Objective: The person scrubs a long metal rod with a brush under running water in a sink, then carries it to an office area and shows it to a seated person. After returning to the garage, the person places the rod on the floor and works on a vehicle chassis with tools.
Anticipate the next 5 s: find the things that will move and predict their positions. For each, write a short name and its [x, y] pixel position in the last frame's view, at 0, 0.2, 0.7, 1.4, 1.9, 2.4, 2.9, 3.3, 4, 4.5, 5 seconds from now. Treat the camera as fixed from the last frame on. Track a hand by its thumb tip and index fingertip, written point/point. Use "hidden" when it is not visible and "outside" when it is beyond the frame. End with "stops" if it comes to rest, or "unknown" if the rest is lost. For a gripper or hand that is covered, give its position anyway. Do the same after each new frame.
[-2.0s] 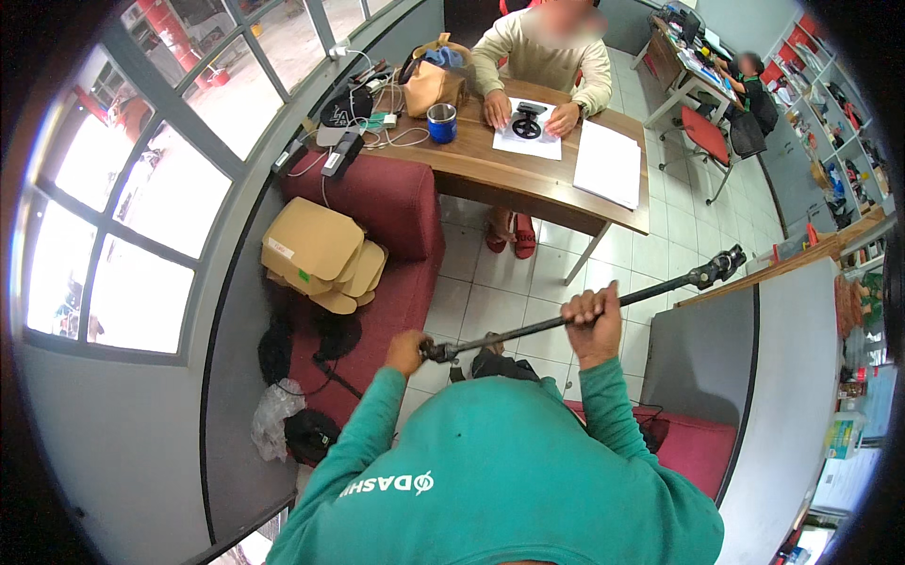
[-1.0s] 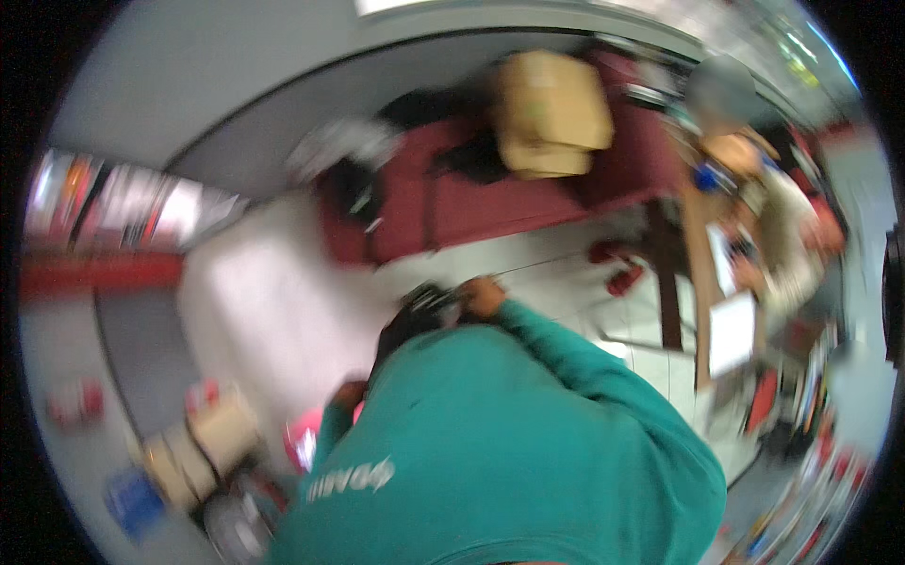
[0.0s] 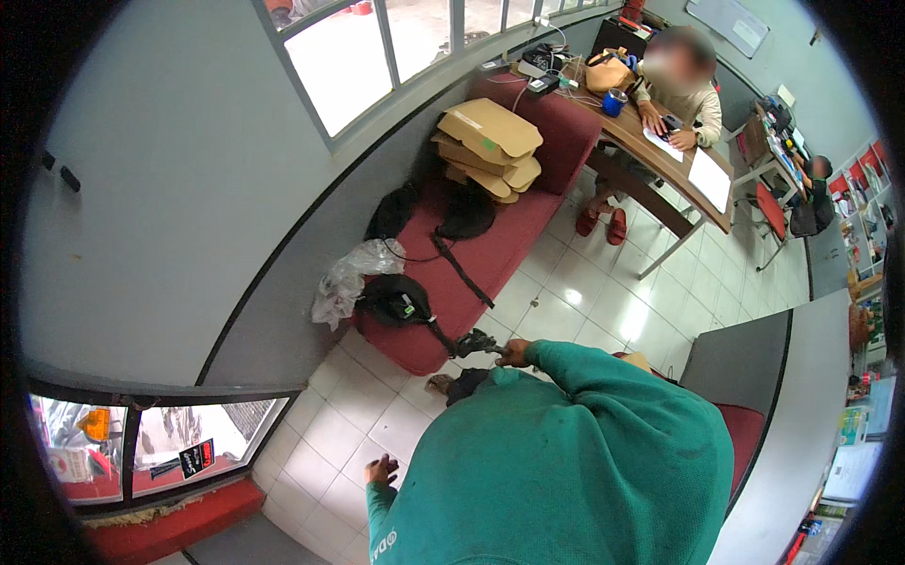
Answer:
long metal steering shaft with joints: [503, 352] [488, 357] [457, 388] [414, 427] [319, 435] [339, 456] [359, 464] [349, 470] [347, 470] [350, 469] [333, 471]
black-framed glass door with signs: [130, 452] [130, 452] [130, 452] [130, 452] [130, 452] [132, 440] [131, 437] [132, 434] [127, 441] [126, 439] [130, 433]
left hand: [387, 456]/[389, 462] [380, 441]/[384, 447] [328, 452]/[329, 450] [318, 462]/[320, 464] [152, 412]/[153, 412] [147, 381]/[143, 383] [146, 383]/[138, 382] [150, 378]/[139, 375] [141, 384]/[131, 386] stops
right hand: [493, 365]/[507, 363] [473, 366]/[488, 374] [441, 394]/[455, 401] [401, 435]/[405, 432] [302, 448]/[330, 443] [312, 459]/[316, 444] [335, 467]/[338, 457] [338, 479]/[351, 475] [339, 478]/[358, 475] [343, 476]/[362, 474] [329, 483]/[349, 475]

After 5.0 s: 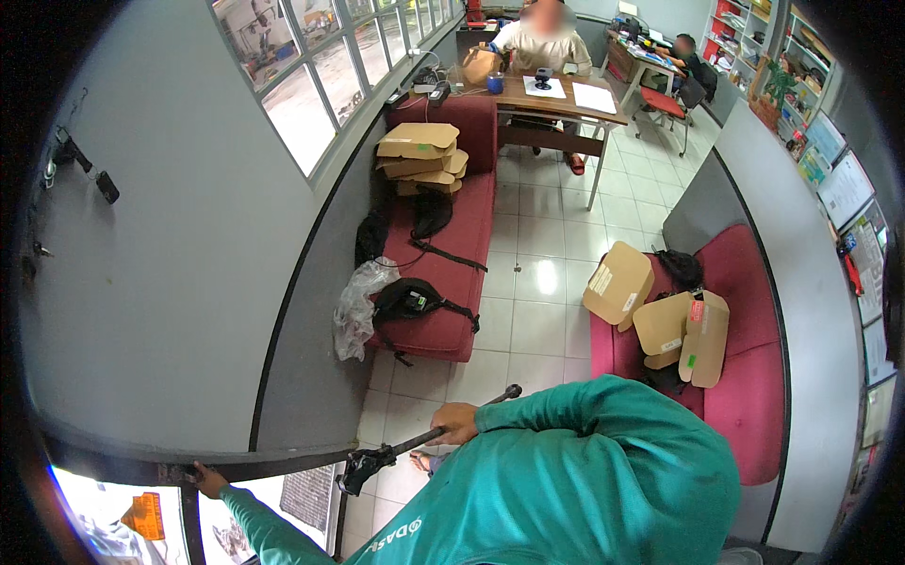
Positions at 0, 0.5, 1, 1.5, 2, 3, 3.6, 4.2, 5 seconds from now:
long metal steering shaft with joints: [427, 436] [437, 410] [436, 421] [439, 405] [373, 400] [250, 510] [201, 495] [180, 523] [184, 526]
black-framed glass door with signs: [191, 525] [193, 527] [202, 544] [210, 545] outside outside stops
left hand: [192, 457]/[182, 470] [195, 455]/[187, 469] [203, 461]/[194, 474] [240, 500]/[236, 496] outside outside [309, 564]/[316, 561] [172, 545]/[169, 542] [183, 564]/[186, 559]
right hand: [429, 448]/[444, 436] [437, 420]/[456, 412] [431, 435]/[449, 425] [433, 423]/[439, 416] [358, 431]/[385, 424] [254, 520]/[268, 511] [204, 510]/[215, 503] [192, 528]/[197, 518] [190, 519]/[188, 507]

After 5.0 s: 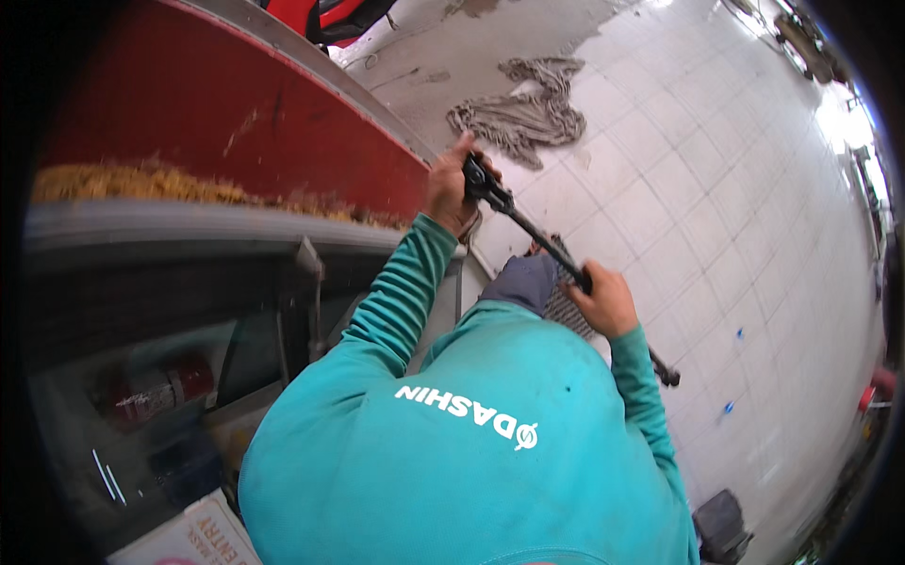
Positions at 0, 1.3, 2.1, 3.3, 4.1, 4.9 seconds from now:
long metal steering shaft with joints: [554, 251] [519, 7] [350, 1] [205, 85] [196, 90] [204, 52]
left hand: [467, 140]/[478, 158] [413, 16]/[415, 14] [288, 24]/[285, 24] [173, 80]/[170, 78] [181, 120]/[175, 127] [189, 84]/[189, 80]
right hand: [562, 282]/[586, 287] [549, 12]/[566, 15] outside [232, 97]/[239, 95] [199, 85]/[200, 85] [204, 51]/[210, 44]

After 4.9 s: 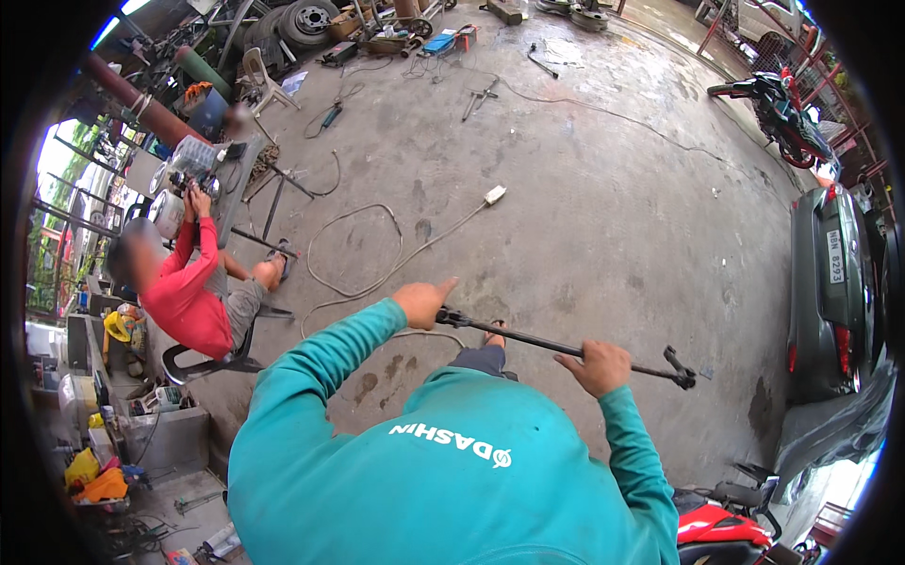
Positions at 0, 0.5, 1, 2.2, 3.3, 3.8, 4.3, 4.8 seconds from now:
long metal steering shaft with joints: [559, 347] [605, 206] [592, 92] [483, 5] [437, 29] [431, 43] stops
left hand: [432, 322]/[456, 276] [508, 174]/[534, 147] [529, 79]/[530, 55] [431, 13]/[434, 11] [431, 13]/[433, 14] [473, 30]/[472, 30] [471, 30]/[466, 30] [421, 41]/[420, 42]
right hand: [564, 357]/[590, 362] [623, 217]/[639, 232] [609, 106]/[623, 121] [496, 5]/[508, 10] [439, 23]/[447, 31] [417, 34]/[421, 34] stops

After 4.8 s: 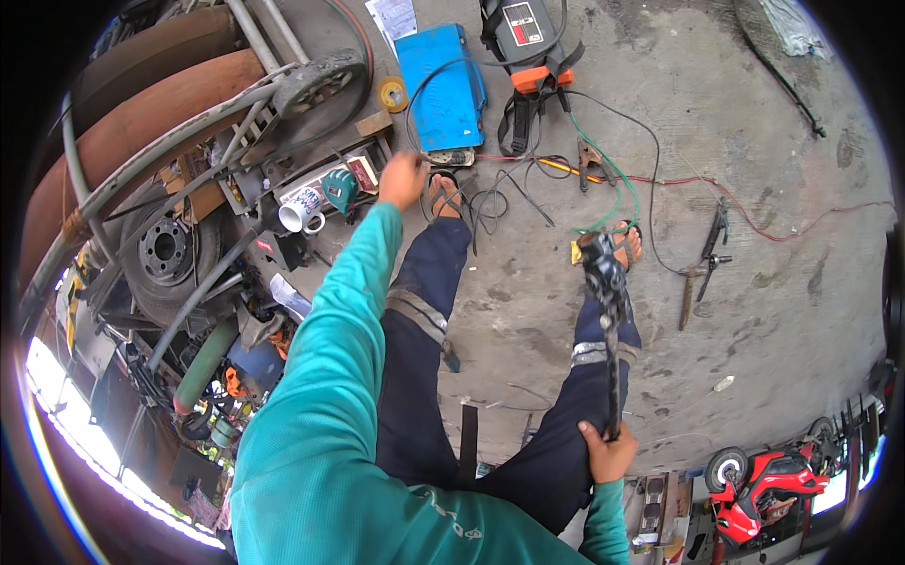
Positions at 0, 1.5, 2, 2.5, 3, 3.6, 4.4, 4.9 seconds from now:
long metal steering shaft with joints: [612, 374] [595, 357] [681, 373] [762, 515] hidden hidden hidden [867, 342]
left hand: [428, 163]/[422, 157] [465, 184]/[453, 158] [532, 362]/[524, 327] [723, 535]/[733, 493] unknown
right hand: [583, 425]/[606, 438] [574, 413]/[598, 426] [675, 431]/[676, 429] [749, 541]/[749, 521] unknown

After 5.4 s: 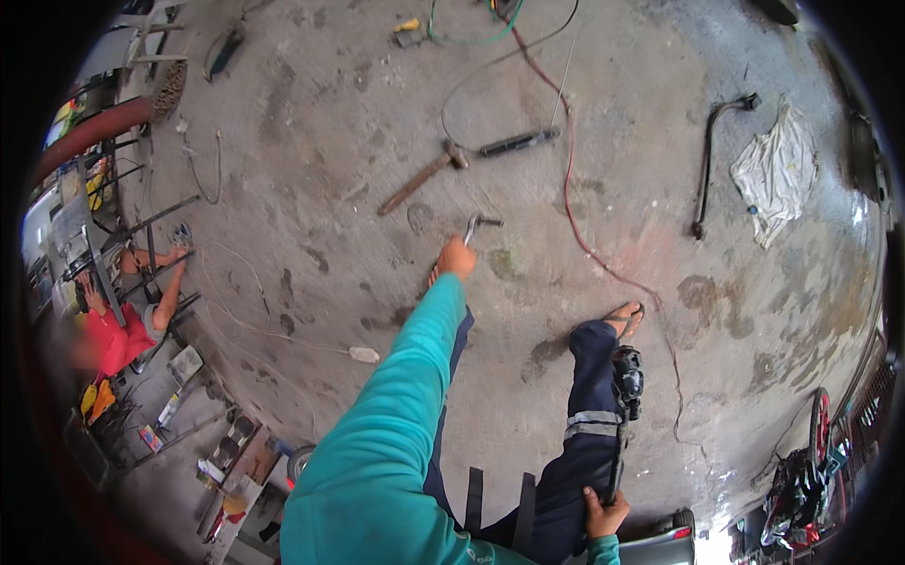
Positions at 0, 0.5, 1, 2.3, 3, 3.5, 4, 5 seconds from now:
long metal steering shaft with joints: [619, 452] [647, 431] [836, 456] hidden hidden hidden hidden hidden
ratchet wrench with socket: [470, 233] [474, 367] hidden hidden hidden hidden hidden hidden
left hand: [470, 246]/[461, 241] [473, 366]/[454, 353] [835, 418]/[844, 368] unknown
right hand: [587, 489]/[601, 500] [629, 474]/[638, 468] [806, 504]/[795, 501] unknown

